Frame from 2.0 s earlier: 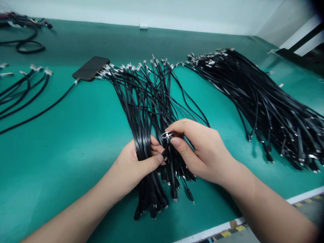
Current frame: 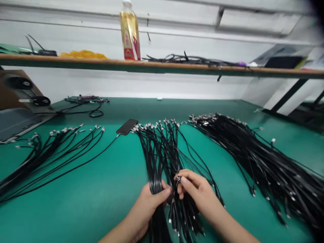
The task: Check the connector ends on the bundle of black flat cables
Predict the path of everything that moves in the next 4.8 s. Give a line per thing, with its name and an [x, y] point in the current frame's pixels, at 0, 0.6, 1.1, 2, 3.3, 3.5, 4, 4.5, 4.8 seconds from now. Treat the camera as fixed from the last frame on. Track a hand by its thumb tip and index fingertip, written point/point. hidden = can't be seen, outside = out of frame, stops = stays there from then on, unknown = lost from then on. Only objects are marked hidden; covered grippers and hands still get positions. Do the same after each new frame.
bundle of black flat cables: [154, 179] [158, 183] [160, 182] [159, 183] [160, 185] [160, 185] [160, 184] [157, 183] [156, 182]
small metal nail clippers: [179, 179] [180, 180] [179, 182] [183, 187] [184, 173] [185, 173] [185, 174] [177, 199] [175, 207]
left hand: [172, 188]/[167, 191] [177, 196]/[170, 190] [178, 201]/[172, 190] [173, 196]/[173, 185] [180, 205]/[173, 190] [179, 204]/[172, 191] [177, 199]/[173, 192] [172, 196]/[173, 187] [170, 198]/[170, 189]
right hand: [179, 177]/[175, 182] [182, 179]/[176, 179] [181, 180]/[175, 181] [186, 184]/[181, 188] [186, 169]/[182, 172] [186, 169]/[181, 171] [186, 170]/[182, 174] [177, 194]/[171, 193] [173, 197]/[167, 202]

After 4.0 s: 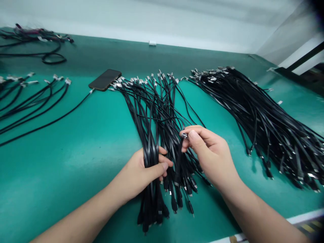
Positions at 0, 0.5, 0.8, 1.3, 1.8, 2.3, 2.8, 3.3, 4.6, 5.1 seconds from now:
small metal nail clippers: [185, 136] [172, 166] [169, 172] [183, 145] [184, 145] [179, 151] [186, 140] [179, 144] [172, 155] [173, 155]
left hand: [172, 163]/[166, 154] [165, 160]/[167, 150] [163, 162]/[162, 152] [173, 163]/[166, 150] [172, 162]/[167, 150] [175, 168]/[166, 155] [173, 162]/[169, 161] [171, 159]/[163, 157] [169, 160]/[164, 157] [169, 160]/[165, 157]
right hand: [187, 131]/[180, 136] [172, 160]/[165, 159] [166, 163]/[158, 167] [185, 134]/[175, 136] [185, 134]/[176, 131] [179, 141]/[171, 135] [190, 131]/[178, 148] [178, 144]/[177, 152] [173, 159]/[170, 159] [173, 158]/[169, 158]

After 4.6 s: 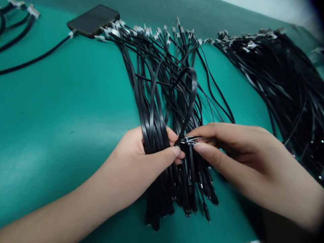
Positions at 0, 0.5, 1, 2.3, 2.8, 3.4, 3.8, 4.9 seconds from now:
small metal nail clippers: [191, 140] [192, 141] [193, 141] [196, 134] [188, 142] [187, 142] [186, 145] [186, 169]
left hand: [185, 147]/[177, 142] [184, 147]/[178, 142] [188, 146]/[178, 144] [188, 145]/[181, 141] [199, 157]/[171, 149] [200, 156]/[169, 149] [201, 156]/[169, 149] [183, 146]/[170, 153]
right hand: [193, 147]/[186, 146] [193, 145]/[184, 144] [195, 143]/[191, 154] [199, 133]/[190, 135] [190, 144]/[184, 147] [188, 147]/[181, 150] [186, 146]/[178, 149] [192, 164]/[181, 169]

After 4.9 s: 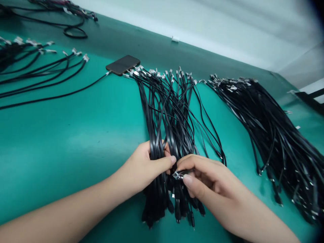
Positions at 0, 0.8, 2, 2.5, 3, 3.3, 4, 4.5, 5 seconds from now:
small metal nail clippers: [179, 175] [182, 152] [186, 158] [186, 159] [184, 155] [181, 156] [181, 157] [190, 148] [186, 155]
left hand: [179, 160]/[169, 163] [185, 167]/[177, 159] [180, 164]/[173, 160] [181, 163]/[174, 161] [181, 159]/[173, 154] [182, 159]/[174, 156] stops
right hand: [183, 172]/[176, 176] [185, 152]/[178, 148] [185, 159]/[185, 171] [185, 159]/[184, 169] [185, 157]/[181, 164] [183, 156]/[180, 165] [181, 157]/[180, 167] [190, 150]/[188, 156] [190, 159]/[183, 155]

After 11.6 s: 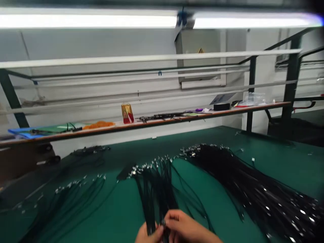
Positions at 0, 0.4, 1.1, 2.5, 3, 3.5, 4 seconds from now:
bundle of black flat cables: hidden [149, 219] [152, 226] [154, 226] [153, 224] [152, 224] [151, 226]
small metal nail clippers: [164, 223] [166, 223] [166, 222] [167, 212] [166, 213] [170, 222] [168, 225]
right hand: [161, 220]/[159, 223] [163, 221]/[163, 230] [164, 220]/[164, 230] [167, 211]/[166, 212] [165, 210]/[164, 220] [167, 212]/[173, 236] [165, 226]/[164, 231]

